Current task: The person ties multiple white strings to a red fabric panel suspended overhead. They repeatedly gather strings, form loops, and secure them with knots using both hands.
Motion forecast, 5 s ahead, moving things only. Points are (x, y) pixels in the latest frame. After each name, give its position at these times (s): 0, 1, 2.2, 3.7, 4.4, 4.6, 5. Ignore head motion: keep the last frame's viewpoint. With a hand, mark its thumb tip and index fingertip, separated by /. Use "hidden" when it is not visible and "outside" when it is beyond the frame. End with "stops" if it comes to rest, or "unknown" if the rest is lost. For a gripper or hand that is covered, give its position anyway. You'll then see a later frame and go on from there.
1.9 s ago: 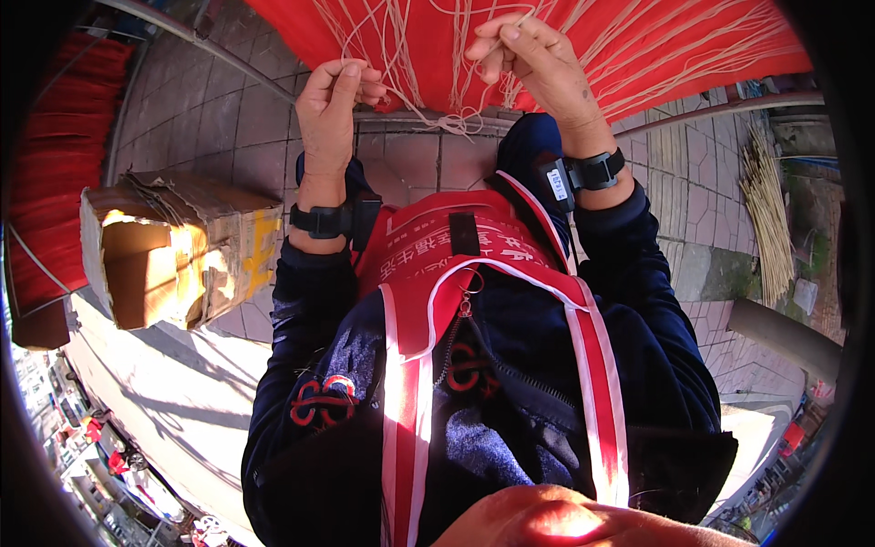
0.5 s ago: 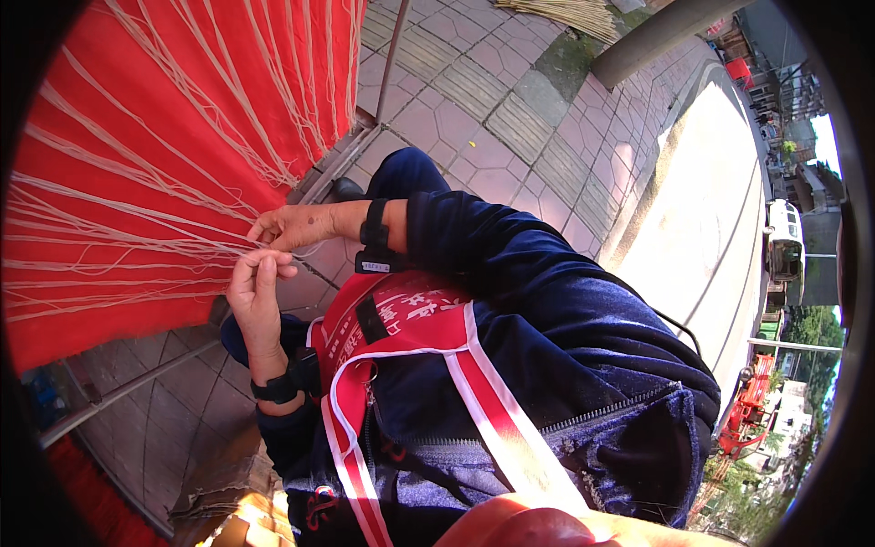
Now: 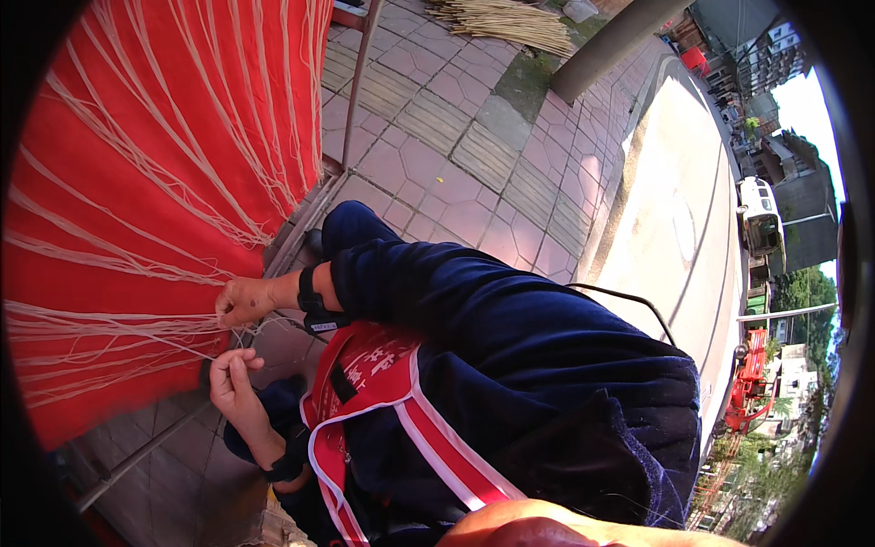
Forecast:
bunch of white strings: (171, 330) (144, 322) (187, 282) (208, 241) (207, 272) (216, 289) (204, 287)
left hand: (231, 360)/(239, 354) (202, 376)/(210, 374) (176, 421)/(181, 406) (194, 528)/(192, 518) (230, 336)/(233, 332) (235, 339)/(235, 335) (236, 347)/(237, 342)
right hand: (223, 326)/(228, 325) (203, 319)/(208, 320) (211, 261)/(215, 276) (249, 200)/(245, 207) (248, 280)/(250, 282) (252, 313)/(252, 314) (245, 301)/(236, 300)

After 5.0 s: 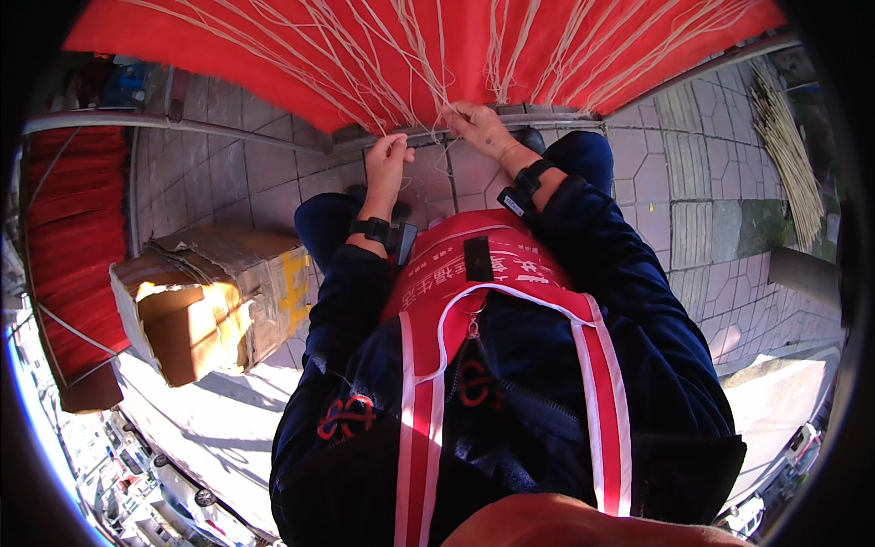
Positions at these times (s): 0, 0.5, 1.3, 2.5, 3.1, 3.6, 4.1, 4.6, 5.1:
bunch of white strings: (428, 75) (417, 40) (443, 103) (449, 97) (448, 79) (353, 75) (381, 73) stops
left hand: (402, 139)/(406, 137) (392, 146)/(395, 144) (439, 146)/(442, 140) (421, 143)/(420, 137) (438, 72)/(421, 63) (370, 90)/(369, 87) (396, 107)/(402, 98) (397, 110)/(401, 101) (390, 106)/(389, 97)
right hand: (450, 118)/(442, 110) (434, 87)/(435, 81) (466, 133)/(457, 136) (518, 108)/(509, 106) (513, 130)/(502, 120) (535, 106)/(531, 106) (526, 107)/(522, 108) (521, 101)/(517, 97) (507, 51)/(516, 50)

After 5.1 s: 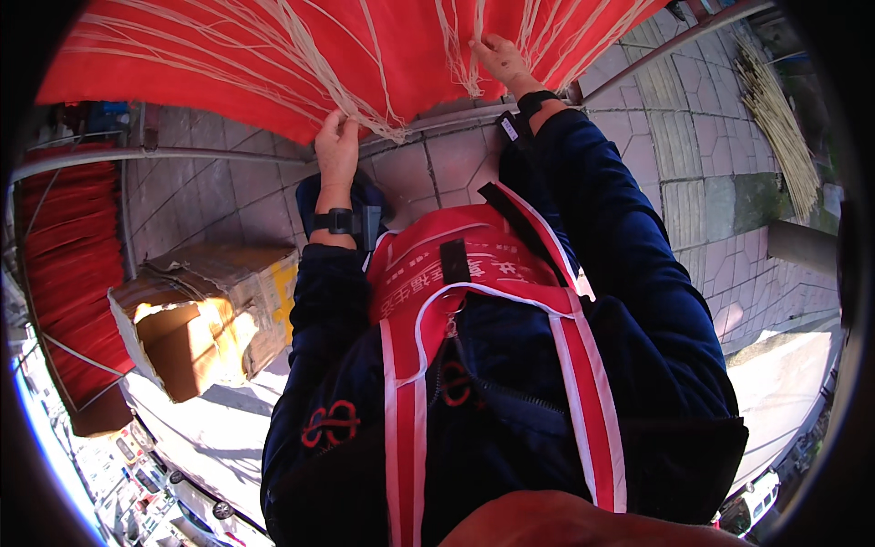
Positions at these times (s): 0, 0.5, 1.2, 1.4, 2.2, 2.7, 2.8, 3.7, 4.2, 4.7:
bunch of white strings: (332, 85) (348, 109) stops
bunch of white strings: (472, 48) (466, 107) (500, 112) (494, 102) (470, 108) (472, 112) (473, 110) (474, 101) (488, 93) (518, 72)
left hand: (352, 114)/(351, 105) (435, 145)/(429, 131) (428, 186)/(427, 171) (431, 169)/(430, 161) (454, 133)/(454, 130) (453, 138)/(453, 134) (456, 139)/(455, 134) (455, 127)/(455, 122) (422, 119)/(423, 118) (308, 113)/(307, 112)
right hand: (469, 44)/(479, 43) (475, 99)/(467, 109) (515, 90)/(492, 93) (501, 98)/(484, 100) (472, 133)/(469, 133) (466, 137)/(458, 129) (465, 134)/(458, 127) (462, 128)/(459, 130) (479, 111)/(473, 114) (510, 96)/(504, 98)

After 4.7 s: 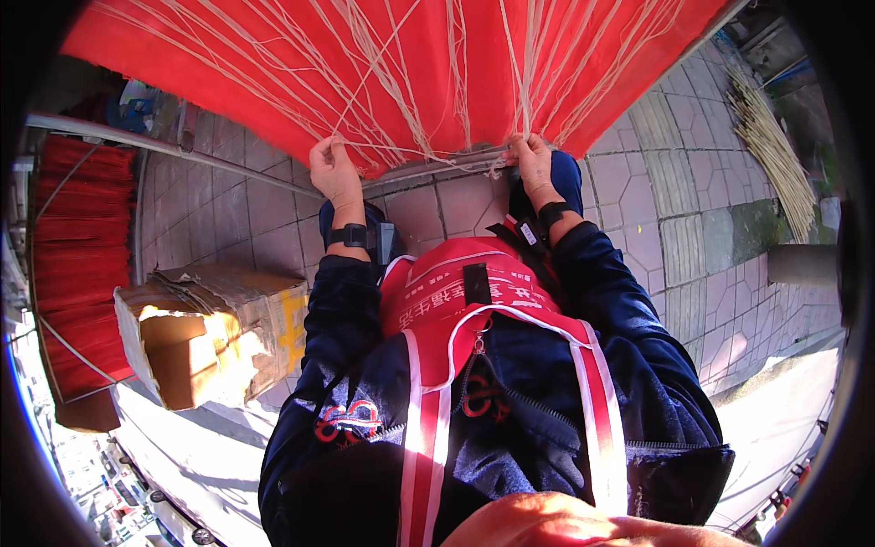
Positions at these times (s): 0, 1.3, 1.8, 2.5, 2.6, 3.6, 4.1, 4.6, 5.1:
bunch of white strings: (522, 109) (491, 134) (513, 122) (532, 118) (531, 118) (510, 121) (512, 119) (503, 123) (480, 130)
left hand: (336, 139)/(336, 138) (468, 162)/(466, 158) (376, 139)/(375, 139) (265, 142)/(265, 140) (281, 141)/(280, 139) (495, 143)/(475, 110) (517, 143)/(511, 133) (504, 149)/(504, 147) (479, 145)/(477, 140)
right hand: (515, 134)/(510, 137) (473, 164)/(469, 165) (498, 142)/(495, 146) (527, 137)/(523, 144) (525, 138)/(521, 145) (506, 156)/(502, 154) (513, 157)/(512, 158) (506, 157)/(505, 152) (493, 156)/(495, 156)

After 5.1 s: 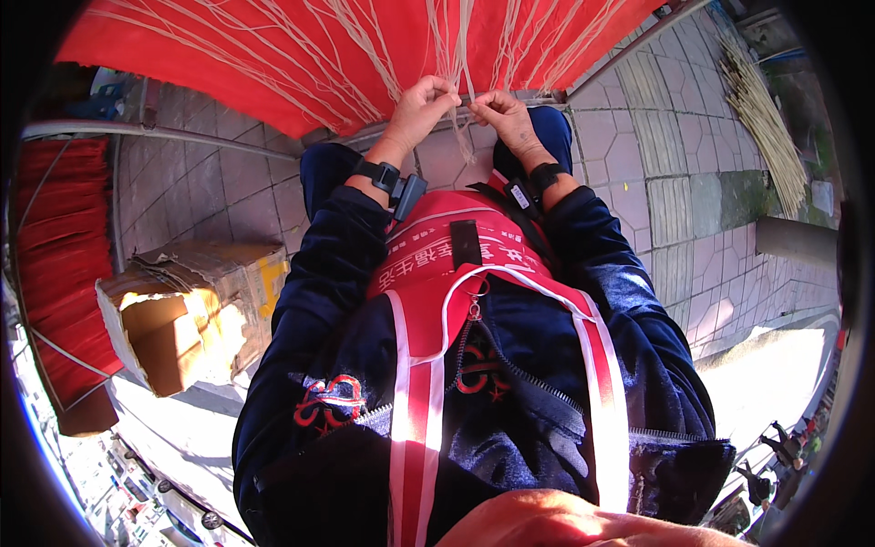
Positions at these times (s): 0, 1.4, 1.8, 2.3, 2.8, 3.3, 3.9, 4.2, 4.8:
bunch of white strings: (458, 79) (454, 46) (460, 34) (462, 10) (456, 5) outside (446, 14) (444, 18) (331, 3)
left hand: (456, 95)/(455, 90) (440, 53)/(439, 50) (461, 40)/(464, 42) (469, 48)/(464, 46) (454, 31)/(453, 30) (375, 21)/(379, 20) (444, 42)/(444, 37) (441, 41)/(441, 37) (326, 27)/(329, 23)
right hand: (472, 106)/(474, 107) (458, 61)/(446, 60) (467, 67)/(459, 64) (472, 20)/(466, 19) (489, 25)/(480, 22) (595, 36)/(584, 32) (457, 32)/(448, 31) (460, 31)/(453, 34) (560, 31)/(549, 31)

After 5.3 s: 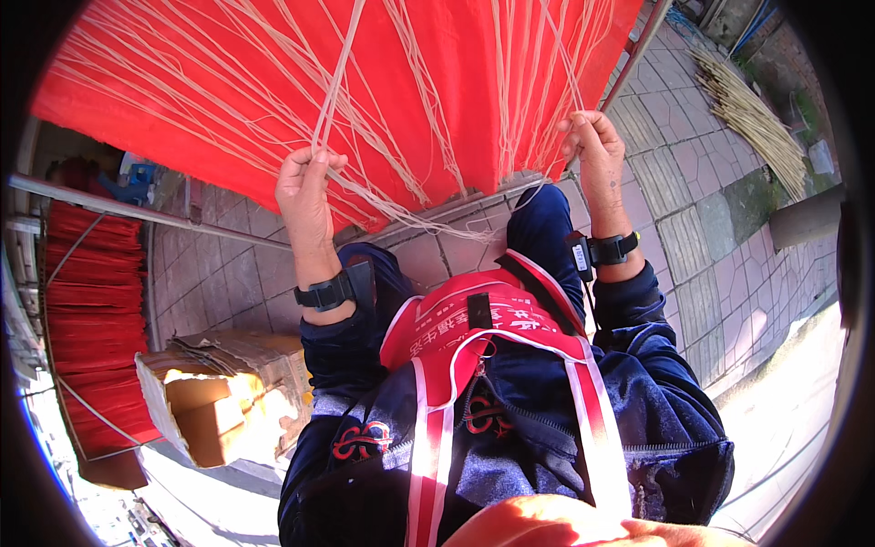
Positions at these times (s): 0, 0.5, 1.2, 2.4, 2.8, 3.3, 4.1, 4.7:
bunch of white strings: (325, 130) (434, 142) (434, 132) (393, 189) (397, 205) (428, 217) (439, 220) (421, 224)
left hand: (319, 154)/(320, 150) (434, 163)/(433, 159) (436, 164)/(438, 160) (346, 145)/(346, 142) (349, 153)/(349, 150) (396, 184)/(404, 176) (427, 218)/(433, 221) (300, 205)/(305, 201)
right hand: (580, 118)/(573, 118) (456, 167)/(447, 163) (448, 152)/(446, 157) (511, 199)/(510, 198) (520, 177)/(515, 183) (494, 186)/(479, 178) (474, 203)/(467, 202) (567, 137)/(559, 132)

